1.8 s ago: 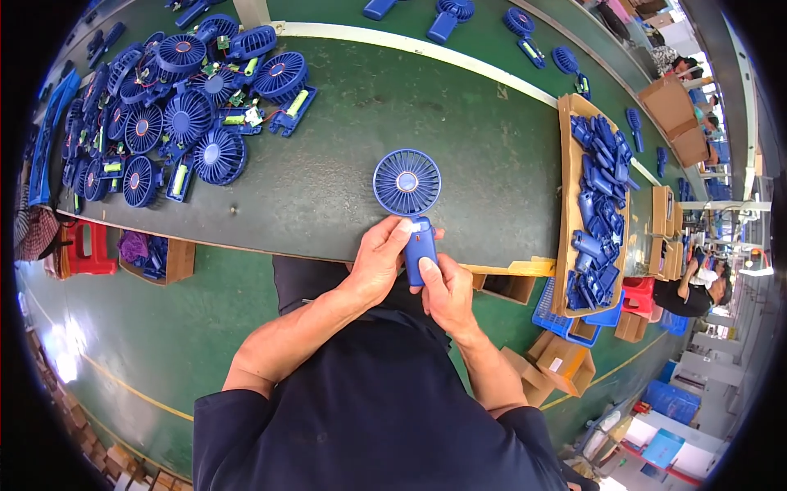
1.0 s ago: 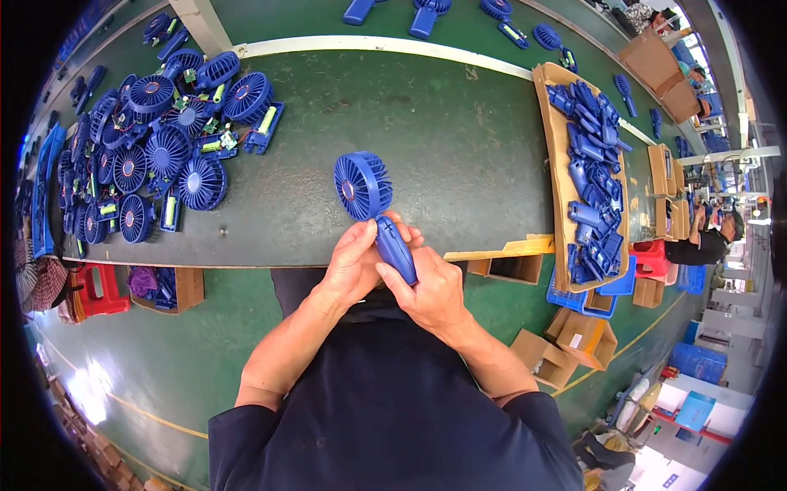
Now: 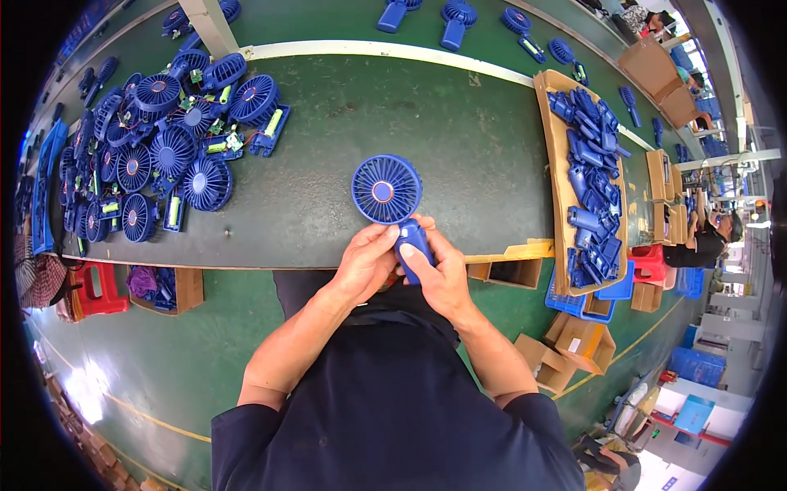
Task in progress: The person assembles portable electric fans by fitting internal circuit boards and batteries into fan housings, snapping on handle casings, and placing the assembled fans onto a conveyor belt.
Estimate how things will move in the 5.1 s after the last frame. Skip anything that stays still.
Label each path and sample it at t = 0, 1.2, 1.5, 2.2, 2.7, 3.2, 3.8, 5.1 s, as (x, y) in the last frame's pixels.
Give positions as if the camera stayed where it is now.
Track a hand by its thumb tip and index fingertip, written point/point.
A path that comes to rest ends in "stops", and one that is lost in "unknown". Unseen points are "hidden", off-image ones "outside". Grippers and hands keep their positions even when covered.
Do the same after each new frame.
blue handheld fan: (396, 215) (408, 108) (386, 13) (500, 18) stops
blue fan with open handle: (563, 54) (563, 54) (563, 54) (563, 54) (563, 54) (606, 54) (627, 69) (612, 51)
blue fan with open handle: (520, 26) (520, 26) (520, 26) (520, 26) (520, 26) (520, 26) (520, 26) (607, 38)
left hand: (391, 225)/(416, 218) (385, 225)/(414, 211) (389, 245)/(415, 232) (473, 245)/(482, 234) (511, 240)/(519, 237) (514, 236)/(516, 236) (520, 216)/(514, 245) (516, 245)/(516, 242)
right hand: (409, 245)/(404, 242) (433, 156)/(426, 177) (398, 40)/(394, 60) (575, 56)/(579, 59) (609, 102)/(607, 99) (592, 102)/(590, 98) (603, 115)/(603, 113) (574, 80)/(580, 82)

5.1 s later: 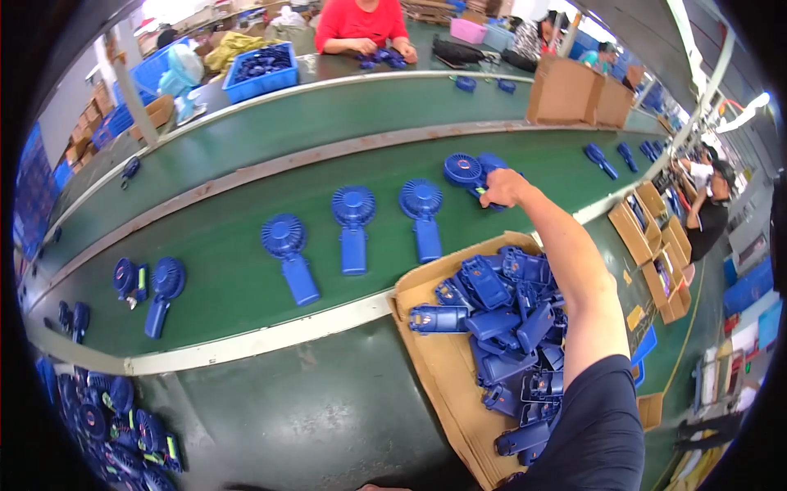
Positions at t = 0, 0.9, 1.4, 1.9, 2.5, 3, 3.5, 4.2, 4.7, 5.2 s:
blue fan with open handle: (493, 167) (236, 418) (213, 444) (206, 419) (150, 479) hidden hidden hidden hidden hidden
blue fan with open handle: (465, 173) (242, 355) (262, 441) (255, 413) (183, 466) hidden (69, 386) hidden hidden hidden
blue fan with green battery: (129, 280) (129, 280) (129, 280) (129, 280) (129, 280) (129, 280) (129, 280) (129, 280) (219, 238) (213, 248)
left hand: outside outside (257, 461)/(221, 436) (217, 446)/(194, 406) outside/(135, 460) unknown
right hand: (480, 201)/(490, 194) (272, 425)/(270, 383) (281, 473)/(268, 451) (268, 444)/(257, 404) outside/(194, 483) (274, 490)/(264, 477) (277, 490)/(267, 478) outside/(252, 480) outside/(324, 490) outside

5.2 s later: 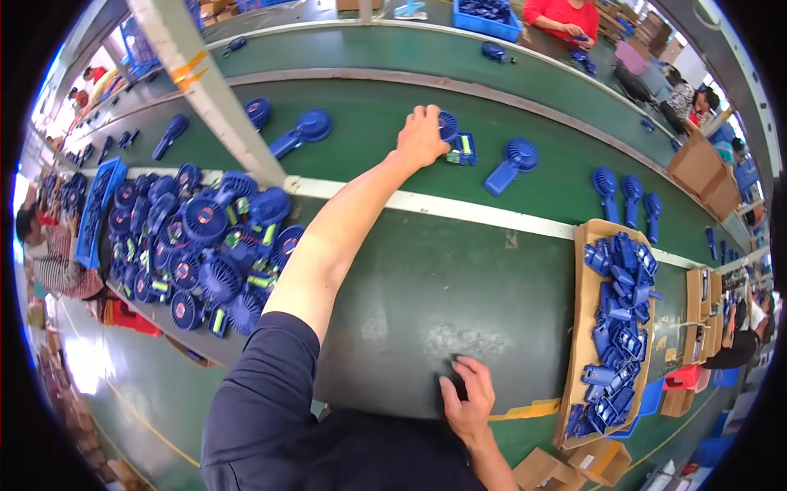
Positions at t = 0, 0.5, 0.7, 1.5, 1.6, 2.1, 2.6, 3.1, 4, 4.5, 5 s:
blue fan with green battery: (450, 134) (436, 164) (445, 173) (519, 342) (523, 357) (502, 363) (443, 412) (443, 386) (432, 388) (432, 384) (431, 380)
left hand: (444, 148)/(435, 114) (446, 184)/(420, 143) (452, 197)/(428, 152) (473, 390)/(471, 311) (470, 400)/(484, 335) (427, 387)/(444, 390) (437, 395)/(441, 368) (434, 402)/(438, 402) (426, 389)/(440, 397) (428, 388)/(442, 389) (428, 385)/(435, 395)
right hand: (445, 380)/(455, 366) (314, 401)/(315, 345) (334, 400)/(381, 349) (524, 358)/(517, 323) (539, 371)/(525, 337) (543, 370)/(512, 335) (439, 433)/(472, 395) (448, 384)/(461, 360) (451, 393)/(457, 385) (450, 400)/(451, 397) (440, 405)/(440, 401)

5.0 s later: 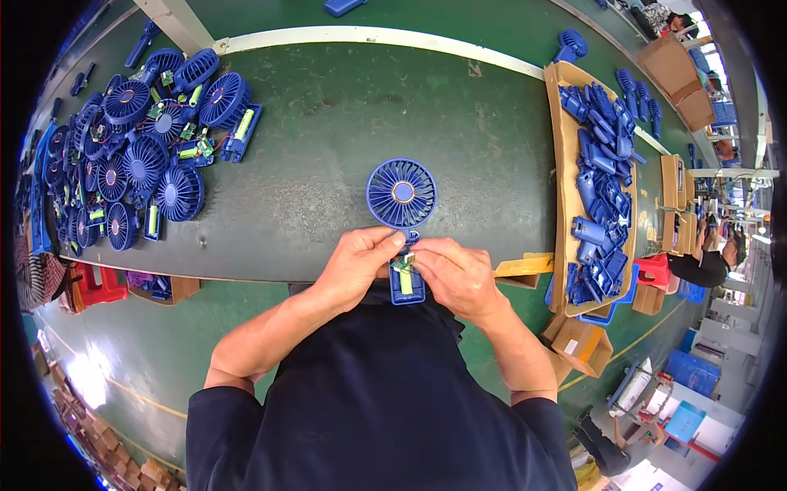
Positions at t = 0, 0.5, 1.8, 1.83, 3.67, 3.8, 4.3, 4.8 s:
blue fan with green battery: (403, 221) (407, 223) (395, 213) (395, 213) (389, 209) (393, 211) stops
left hand: (399, 236)/(410, 249) (397, 233)/(417, 244) (399, 228)/(412, 230) (399, 229)/(412, 232) (391, 224)/(408, 225) (394, 227)/(410, 227) stops
right hand: (418, 262)/(419, 254) (429, 252)/(427, 246) (419, 251)/(420, 240) (416, 254)/(419, 243) (409, 278)/(426, 238) (409, 266)/(427, 226) (408, 265)/(416, 236) (415, 259)/(419, 240)

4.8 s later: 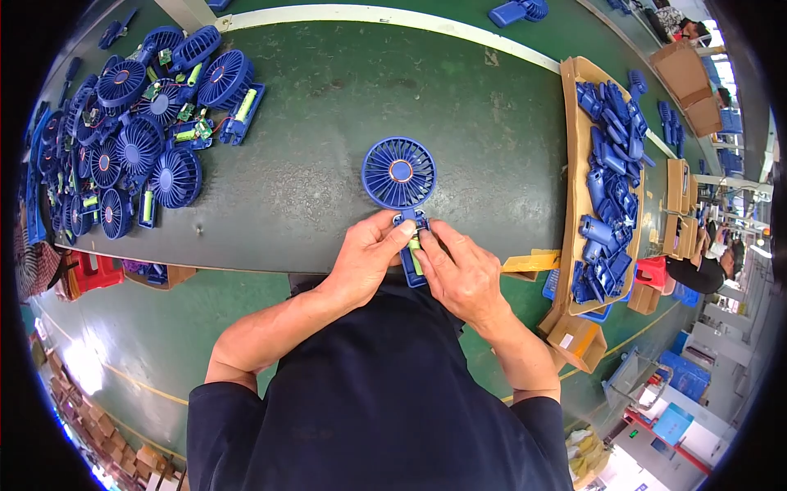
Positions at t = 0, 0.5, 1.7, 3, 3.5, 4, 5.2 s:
blue fan with green battery: (405, 203) (405, 204) (391, 191) (411, 196) (413, 193) (415, 195) (422, 211)
blue handle casing: hidden hidden hidden (479, 216) (441, 232) (439, 231) (435, 254)
left hand: (408, 223)/(420, 224) (407, 217)/(422, 220) (390, 213)/(402, 214) (394, 202)/(434, 204) (394, 200)/(442, 205) (398, 202)/(442, 207) (415, 229)/(438, 233)
right hand: (423, 252)/(428, 233) (454, 250)/(452, 233) (422, 262)/(426, 241) (474, 230)/(493, 205) (438, 246)/(458, 216) (434, 243)/(451, 215) (429, 263)/(432, 260)

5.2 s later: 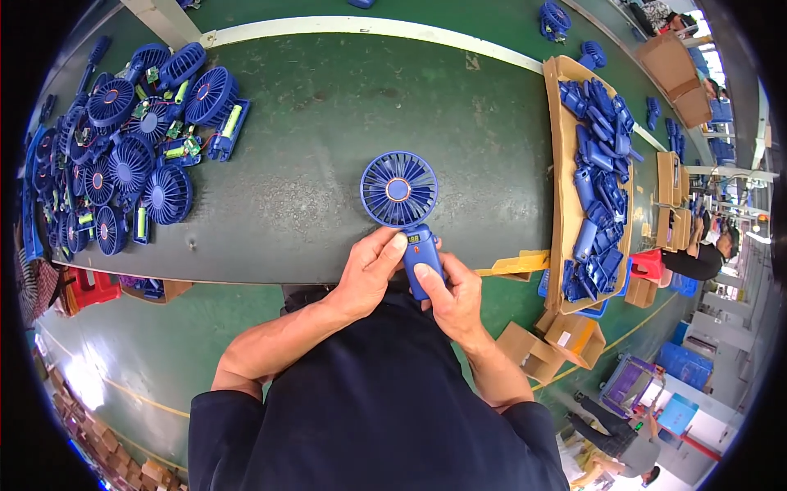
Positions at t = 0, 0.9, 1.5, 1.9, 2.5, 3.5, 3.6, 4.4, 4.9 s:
blue fan with green battery: (407, 217) (388, 217) (412, 218) (420, 214) (424, 201) outside outside outside outside
blue handle casing: (422, 259) (401, 259) (429, 259) (437, 259) hidden hidden hidden hidden hidden
left hand: (400, 235)/(423, 239) (390, 231)/(414, 229) (406, 234)/(432, 232) (402, 231)/(428, 220) (409, 232)/(422, 223) outside/(359, 5) outside (481, 71)/(483, 60) (493, 82)/(495, 78)
right hand: (416, 268)/(419, 266) (387, 268)/(412, 252) (422, 251)/(421, 255) (450, 236)/(415, 258) (453, 247)/(426, 257) (442, 223)/(445, 221) (442, 225)/(445, 224) (571, 187)/(572, 183) (635, 86)/(639, 88)

